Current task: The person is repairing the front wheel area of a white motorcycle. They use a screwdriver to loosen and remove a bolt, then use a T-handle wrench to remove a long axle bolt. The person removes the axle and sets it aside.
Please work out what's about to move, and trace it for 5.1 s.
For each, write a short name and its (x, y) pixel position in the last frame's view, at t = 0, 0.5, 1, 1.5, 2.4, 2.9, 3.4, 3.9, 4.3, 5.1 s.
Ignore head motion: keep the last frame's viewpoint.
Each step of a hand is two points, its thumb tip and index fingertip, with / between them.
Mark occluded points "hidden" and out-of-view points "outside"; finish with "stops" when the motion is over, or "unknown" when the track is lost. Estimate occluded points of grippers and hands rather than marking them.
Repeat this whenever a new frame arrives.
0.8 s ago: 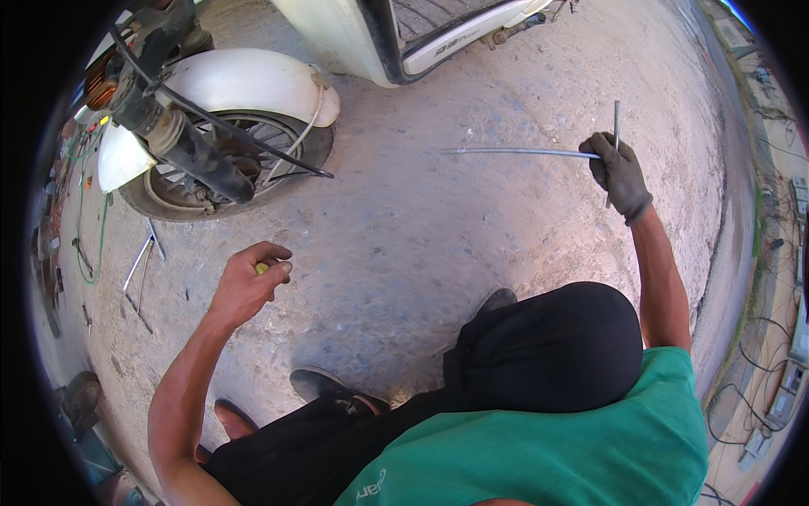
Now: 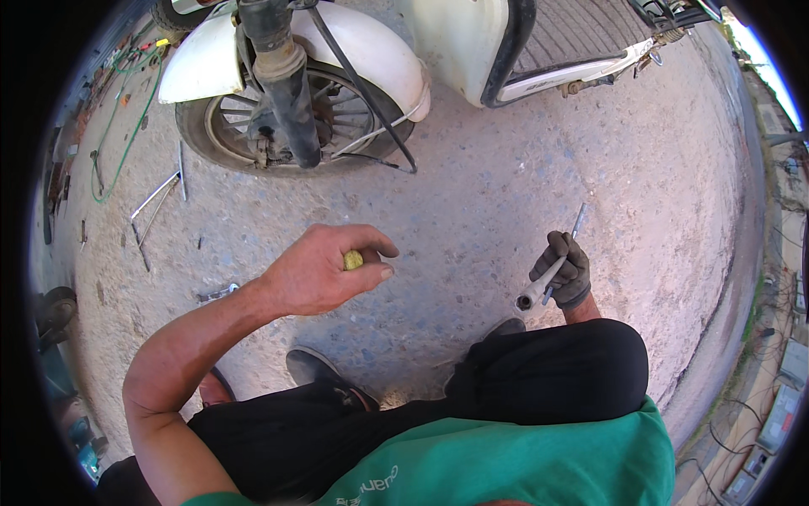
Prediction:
T-handle socket wrench: (551, 272) (566, 232) (606, 199) (616, 196) (575, 203) (484, 90) (482, 67) (477, 64) (471, 50) (456, 48)
yellow-handled screwdriver: (353, 261) (343, 258) (329, 251) (327, 249) (321, 247) (307, 262) (299, 262) (297, 263) (298, 264) (282, 252)
left hand: (385, 275)/(387, 257) (374, 271)/(376, 254) (359, 260)/(362, 247) (356, 260)/(356, 248) (346, 261)/(342, 250) (335, 272)/(330, 262) (326, 273)/(322, 261) (325, 272)/(321, 263) (324, 274)/(320, 265) (302, 267)/(307, 247)
right hand: (571, 233)/(567, 254) (635, 231)/(622, 244) (645, 244)/(628, 229) (622, 259)/(616, 243) (636, 247)/(607, 236) (570, 123)/(521, 112) (565, 100)/(515, 85) (559, 96)/(511, 84) (547, 75)/(498, 63) (530, 64)/(509, 75)

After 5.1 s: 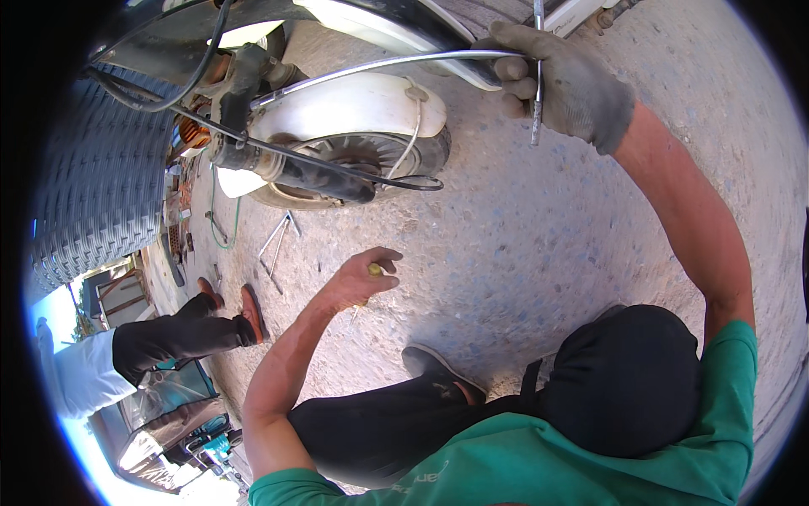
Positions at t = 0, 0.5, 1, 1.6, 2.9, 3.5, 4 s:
T-handle socket wrench: (417, 57) (414, 63) (469, 36) (563, 24) (491, 21) (488, 20) (482, 24)
yellow-handled screwdriver: (375, 269) (300, 302) (259, 229) (220, 132) hidden hidden hidden
left hand: (393, 280)/(399, 260) (265, 269)/(270, 274) (167, 186)/(175, 179) (184, 149)/(189, 136) (181, 152)/(190, 130) (191, 149)/(202, 137) (193, 147)/(206, 140)
right hand: (503, 27)/(488, 51) (547, 27)/(486, 49) (556, 16)/(548, 53) (603, 16)/(591, 16) (581, 55)/(570, 17) (564, 9)/(568, 45) (593, 51)/(574, 18)

